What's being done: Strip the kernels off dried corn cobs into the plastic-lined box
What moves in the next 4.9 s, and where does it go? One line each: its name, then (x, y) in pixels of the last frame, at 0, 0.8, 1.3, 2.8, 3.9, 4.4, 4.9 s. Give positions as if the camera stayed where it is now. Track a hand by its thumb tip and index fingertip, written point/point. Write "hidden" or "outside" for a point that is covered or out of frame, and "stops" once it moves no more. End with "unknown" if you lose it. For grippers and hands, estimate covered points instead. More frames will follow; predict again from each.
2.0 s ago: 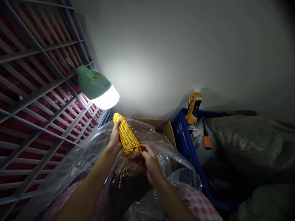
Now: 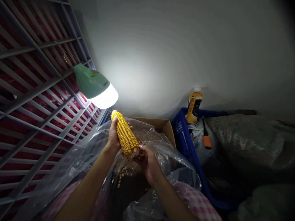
left hand: (118, 118)/(125, 120) (120, 118)/(125, 122) (121, 119)/(125, 123) (107, 118)/(126, 119) (116, 118)/(124, 120) (122, 120)/(128, 124) (123, 121)/(128, 124)
right hand: (141, 146)/(137, 145) (133, 150)/(131, 145) (133, 151)/(132, 146) (137, 146)/(130, 145) (139, 151)/(134, 143) (136, 154)/(131, 146) (134, 151)/(132, 147)

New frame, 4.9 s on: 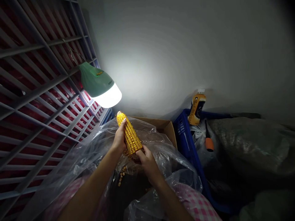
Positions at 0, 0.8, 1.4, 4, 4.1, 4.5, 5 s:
dried yellow corn cob: (130, 136) (129, 135) (145, 146) (143, 152) (144, 154) (140, 149) (141, 149)
orange-handled screwdriver: (208, 138) (208, 138) (208, 138) outside outside outside outside
left hand: (126, 120)/(130, 124) (125, 120)/(129, 123) (134, 134)/(144, 136) (142, 137)/(150, 145) (144, 139)/(151, 147) (138, 136)/(146, 142) (139, 136)/(147, 143)
right hand: (136, 150)/(134, 146) (137, 147)/(134, 145) (162, 143)/(157, 144) outside outside outside outside

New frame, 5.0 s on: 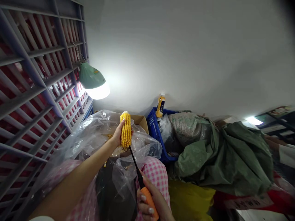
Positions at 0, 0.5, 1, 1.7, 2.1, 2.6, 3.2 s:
dried yellow corn cob: (126, 130) (126, 130) (125, 130) (126, 128) (121, 126) (121, 128) (120, 140)
orange-handled screwdriver: (142, 184) (139, 182) (138, 180) (141, 170) (133, 167) (133, 163) (134, 182)
left hand: (125, 121)/(130, 126) (125, 121)/(131, 127) (124, 122)/(130, 126) (125, 119)/(131, 124) (115, 117)/(125, 122) (117, 118)/(125, 123) (119, 130)/(124, 136)
right hand: (141, 175)/(133, 172) (137, 176)/(136, 168) (135, 175)/(136, 166) (142, 174)/(139, 162) (132, 170)/(131, 159) (133, 166)/(132, 156) (133, 186)/(130, 173)

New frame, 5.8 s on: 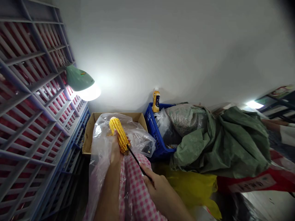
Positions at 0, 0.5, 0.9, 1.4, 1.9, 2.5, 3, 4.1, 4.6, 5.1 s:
dried yellow corn cob: (120, 134) (118, 135) (122, 133) (118, 134) (117, 135) (116, 135) (117, 135) (114, 138) (116, 138) (118, 135)
orange-handled screwdriver: (144, 172) (143, 157) (151, 160) (143, 158) (139, 154) (137, 154) (139, 156) (138, 160) (141, 151) (142, 158)
right hand: (141, 176)/(137, 165) (144, 161)/(139, 154) (144, 153)/(140, 148) (140, 156)/(137, 149) (138, 156)/(135, 149) (137, 156)/(134, 149) (136, 154)/(133, 147) (136, 160)/(132, 152) (141, 154)/(134, 146) (146, 166)/(138, 156)

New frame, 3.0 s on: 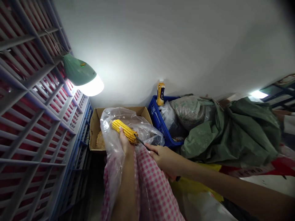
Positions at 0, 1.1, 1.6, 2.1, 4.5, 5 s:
orange-handled screwdriver: (153, 153) (152, 157) (156, 149) (156, 155) (162, 167) (161, 164)
right hand: (150, 151)/(145, 143) (151, 158)/(145, 149) (157, 152)/(147, 144) (163, 164)/(151, 153) (154, 158)/(148, 149) (153, 155)/(149, 148)

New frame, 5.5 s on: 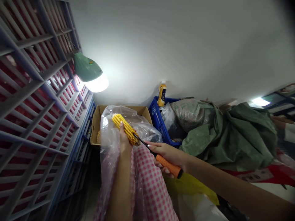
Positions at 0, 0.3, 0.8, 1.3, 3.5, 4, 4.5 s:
dried yellow corn cob: (126, 129) (126, 129) (126, 130) (127, 130) (123, 130) (122, 131) (117, 132)
orange-handled screwdriver: (157, 157) (155, 159) (155, 156) (154, 153) (151, 163) (146, 160) (129, 162)
right hand: (148, 147)/(144, 142) (145, 147)/(142, 141) (145, 147)/(142, 141) (144, 144)/(141, 139) (141, 149)/(138, 144) (157, 169)/(145, 156) (166, 140)/(168, 138)

